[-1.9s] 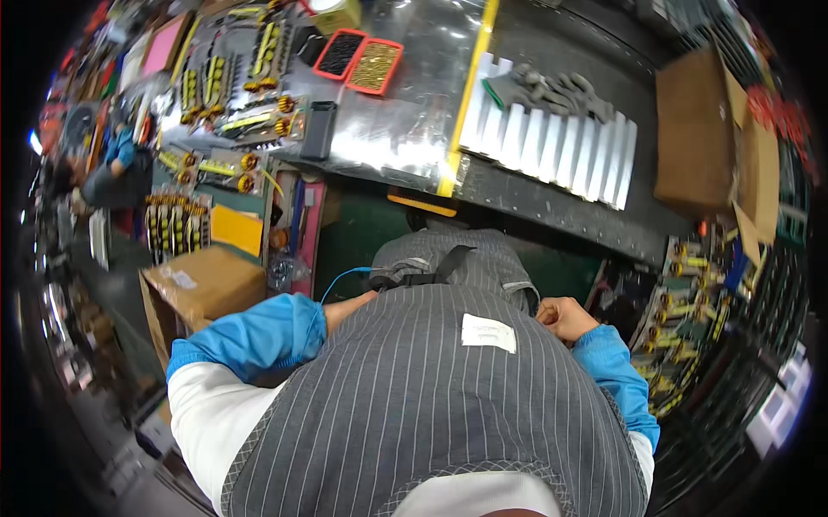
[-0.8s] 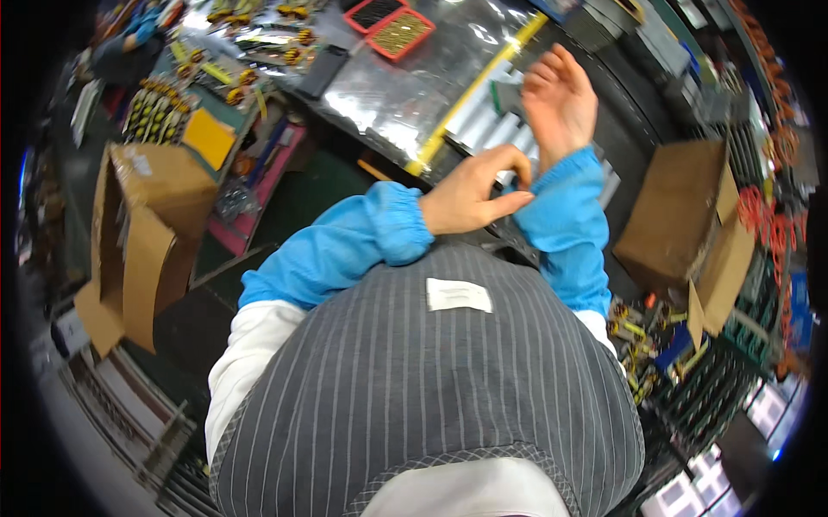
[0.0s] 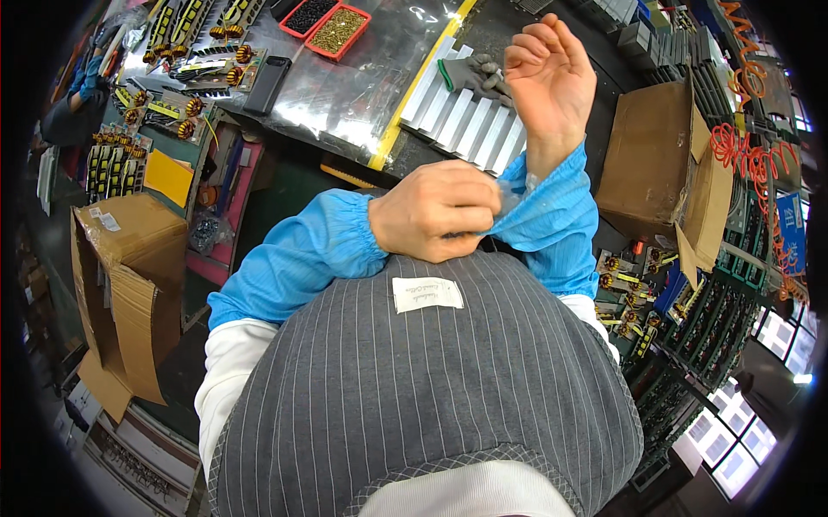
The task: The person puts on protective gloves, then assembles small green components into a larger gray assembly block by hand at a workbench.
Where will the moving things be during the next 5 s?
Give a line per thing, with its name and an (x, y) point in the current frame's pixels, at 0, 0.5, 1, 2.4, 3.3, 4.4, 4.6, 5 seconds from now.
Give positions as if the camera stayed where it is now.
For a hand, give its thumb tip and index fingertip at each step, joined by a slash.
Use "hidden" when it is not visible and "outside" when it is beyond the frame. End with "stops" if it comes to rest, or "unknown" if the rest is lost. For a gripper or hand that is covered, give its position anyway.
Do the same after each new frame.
clear plastic glove: (512, 196) (524, 189) hidden (409, 87) (404, 99) (400, 100) (403, 105) (397, 107)
clear plastic glove: hidden hidden hidden (378, 88) (386, 101) (377, 133) (380, 141) (383, 170)
left hand: (479, 232)/(480, 224) (484, 217)/(481, 214) (506, 187)/(525, 161) (405, 101)/(416, 88) (398, 106)/(393, 94) (399, 84)/(393, 84) (397, 88)/(397, 88) (364, 91)/(379, 93)
right hand: (564, 28)/(554, 19) (627, 32)/(622, 24) (586, 18)/(571, 6) (425, 102)/(447, 75) (415, 103)/(433, 77) (438, 96)/(454, 73) (410, 106)/(428, 93) (444, 84)/(441, 80)

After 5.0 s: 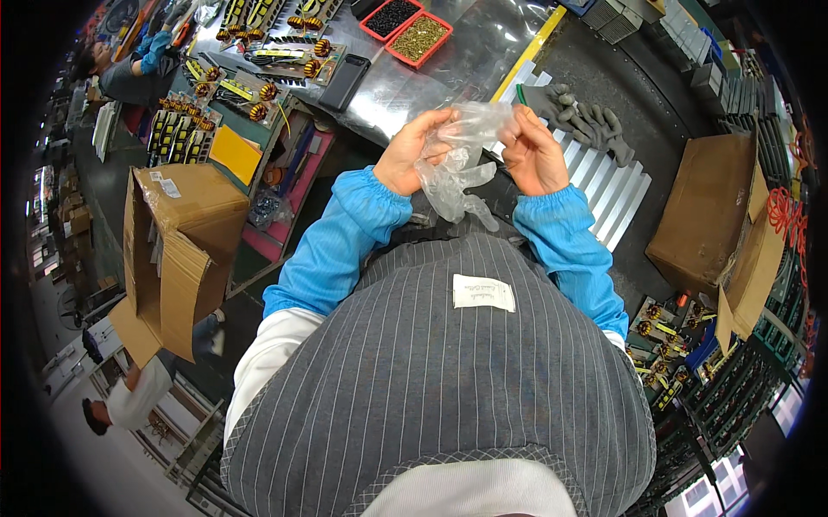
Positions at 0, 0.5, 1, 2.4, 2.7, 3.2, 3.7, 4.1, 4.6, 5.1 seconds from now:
clear plastic glove: (474, 132) (477, 134) (465, 143) (469, 135) (444, 167) (545, 380) (684, 377) (568, 150) (505, 121) (512, 116)
clear plastic glove: (453, 191) (446, 188) (446, 188) (399, 177) (381, 233) (372, 313) (438, 331) (439, 168) hidden hidden
left hand: (443, 111)/(457, 115) (465, 126)/(465, 135) (451, 110)/(458, 115) (395, 108)/(408, 125) (431, 174)/(416, 161) outside/(386, 497) outside (492, 170)/(488, 160) (511, 154)/(511, 145) (517, 174)/(516, 167)
right hand: (522, 115)/(519, 110) (515, 122)/(498, 110) (507, 131)/(476, 117) (487, 115)/(492, 107) (487, 160)/(497, 134) outside outside (628, 212)/(631, 206) (510, 167)/(501, 152) (545, 106)/(494, 82)

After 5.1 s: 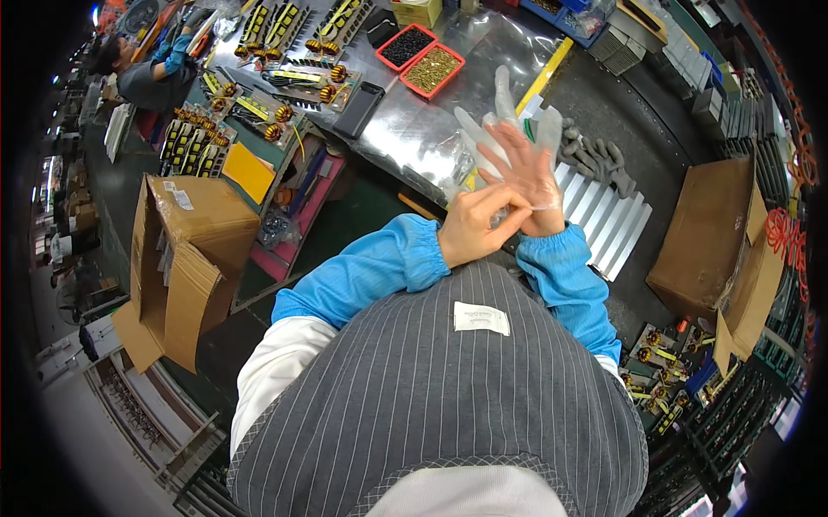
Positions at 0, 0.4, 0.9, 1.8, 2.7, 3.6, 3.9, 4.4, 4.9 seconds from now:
clear plastic glove: (520, 158) (530, 171) (517, 180) (489, 176) (496, 172) (486, 181) (507, 184) (505, 181) (511, 186)
clear plastic glove: hidden hidden hidden (437, 195) (449, 198) (442, 229) (429, 215) (428, 192) (428, 204)
left hand: (523, 213)/(522, 207) (510, 194)/(508, 183) (466, 152)/(462, 151) (444, 159)/(439, 153) (449, 148)/(449, 150) (471, 184)/(472, 176) (448, 169)/(448, 157) (435, 152)/(438, 151) (450, 156)/(452, 143)
right hand: (551, 149)/(504, 123) (572, 156)/(512, 125) (560, 150)/(492, 133) (519, 140)/(460, 145) (514, 143)/(486, 139) (521, 149)/(444, 142) (549, 151)/(480, 133) (550, 151)/(475, 128) (559, 164)/(472, 136)

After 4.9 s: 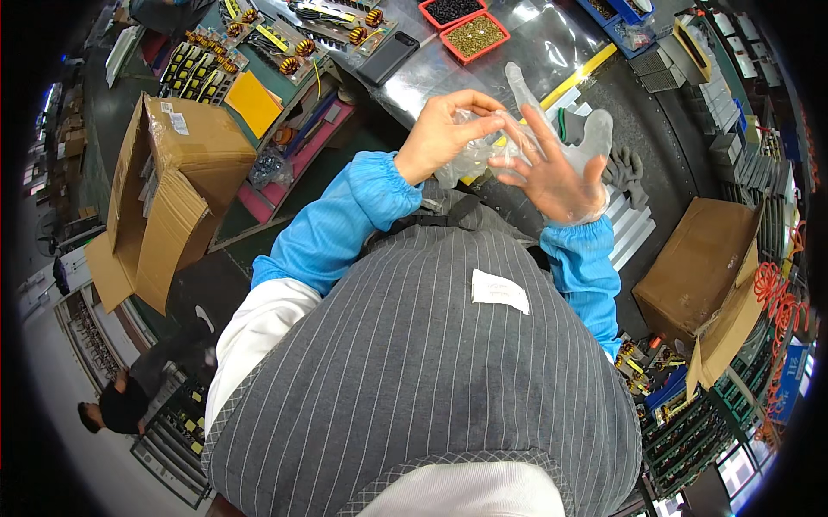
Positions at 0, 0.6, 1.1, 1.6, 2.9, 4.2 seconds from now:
clear plastic glove: (554, 165) (543, 164) (557, 164) (561, 164) (546, 167) (598, 187)
clear plastic glove: (461, 163) (472, 193) (482, 141) (466, 158) (464, 184) (503, 149)
left hand: (496, 120)/(498, 108) (525, 156)/(518, 153) (494, 111)/(496, 108) (487, 98)/(493, 102) (505, 142)/(505, 131) (511, 96)/(516, 100)
right hand: (612, 159)/(523, 107) (586, 162)/(525, 101) (605, 158)/(538, 99) (620, 167)/(536, 105) (585, 162)/(523, 102) (657, 208)/(591, 138)

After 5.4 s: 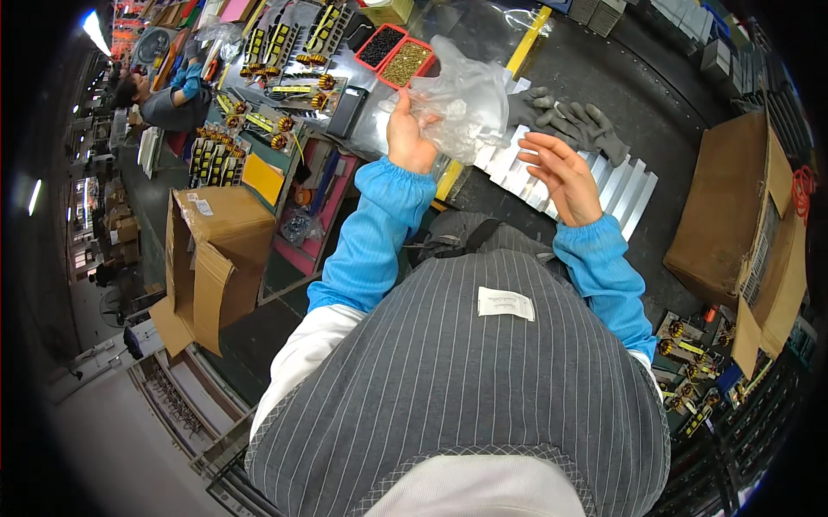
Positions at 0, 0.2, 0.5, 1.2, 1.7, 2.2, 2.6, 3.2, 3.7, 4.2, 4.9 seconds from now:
clear plastic glove: (466, 98) (473, 93) (485, 118) (490, 141) (484, 129) (467, 162) (461, 178) (468, 143) (472, 144) (514, 156) (638, 341)
clear plastic glove: (391, 119) (410, 117) (398, 99) (426, 170) (454, 191) (460, 209) (473, 220) (433, 182) (441, 178) (448, 157) (484, 301)
left hand: (405, 90)/(428, 91) (402, 90)/(426, 84) (382, 91)/(396, 79) (431, 116)/(449, 130) (486, 138)/(483, 136) (448, 128)/(460, 138) (479, 140)/(488, 145) (431, 127)/(433, 121) (423, 119)/(440, 116) (486, 152)/(473, 151) (355, 500)/(434, 493)
right hand: (542, 151)/(526, 135) (509, 155)/(514, 139) (518, 137)/(520, 127) (537, 137)/(529, 128) (493, 143)/(514, 120) (497, 150)/(484, 153) (491, 169)/(465, 163) (515, 166)/(492, 130) (519, 143)/(513, 131) (543, 135)/(543, 133) outside

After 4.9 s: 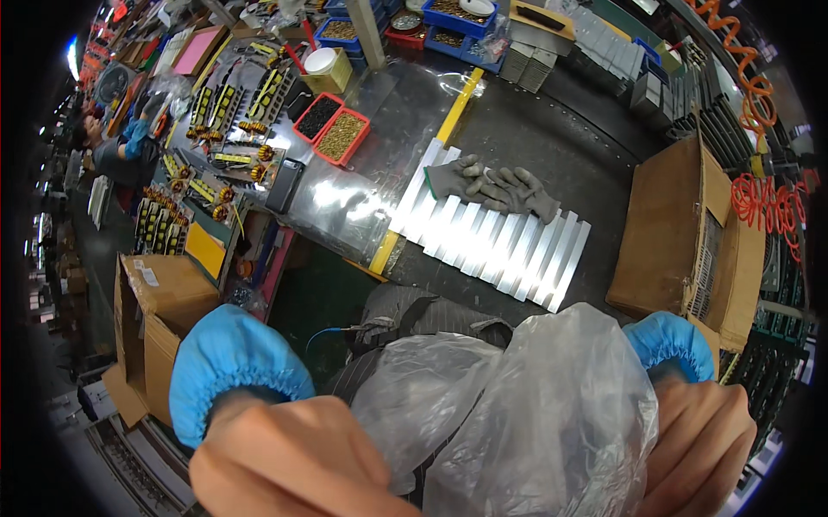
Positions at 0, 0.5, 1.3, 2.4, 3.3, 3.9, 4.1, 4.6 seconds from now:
clear plastic glove: (556, 420) (606, 358) (453, 223) (450, 197) (456, 190) hidden hidden hidden
clear plastic glove: (411, 401) (406, 388) hidden hidden hidden (410, 236) (410, 213) (447, 219)
right hand: outside (654, 350)/(647, 358) (456, 246)/(445, 223) (467, 159)/(432, 157) (450, 142)/(418, 139) (445, 229)/(440, 220) (453, 203)/(447, 199) (469, 204)/(465, 198)

